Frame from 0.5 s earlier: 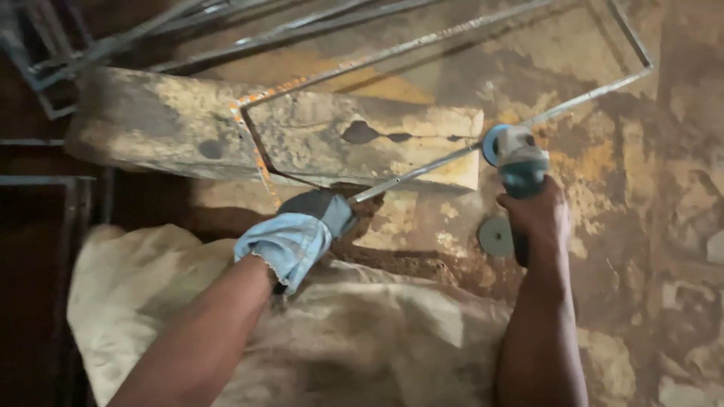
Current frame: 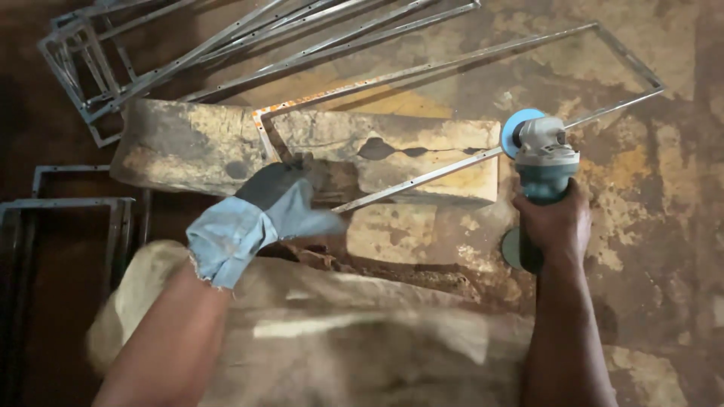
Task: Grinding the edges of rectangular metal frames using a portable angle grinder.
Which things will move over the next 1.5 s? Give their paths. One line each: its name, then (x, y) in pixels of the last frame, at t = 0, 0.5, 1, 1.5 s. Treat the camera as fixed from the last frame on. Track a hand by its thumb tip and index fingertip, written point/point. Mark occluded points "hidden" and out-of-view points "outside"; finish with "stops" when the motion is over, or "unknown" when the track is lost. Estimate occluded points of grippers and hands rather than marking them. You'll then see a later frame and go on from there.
left hand: (339, 228)/(322, 185) (271, 182)/(272, 147) (333, 252)/(330, 244) (346, 254)/(342, 242)

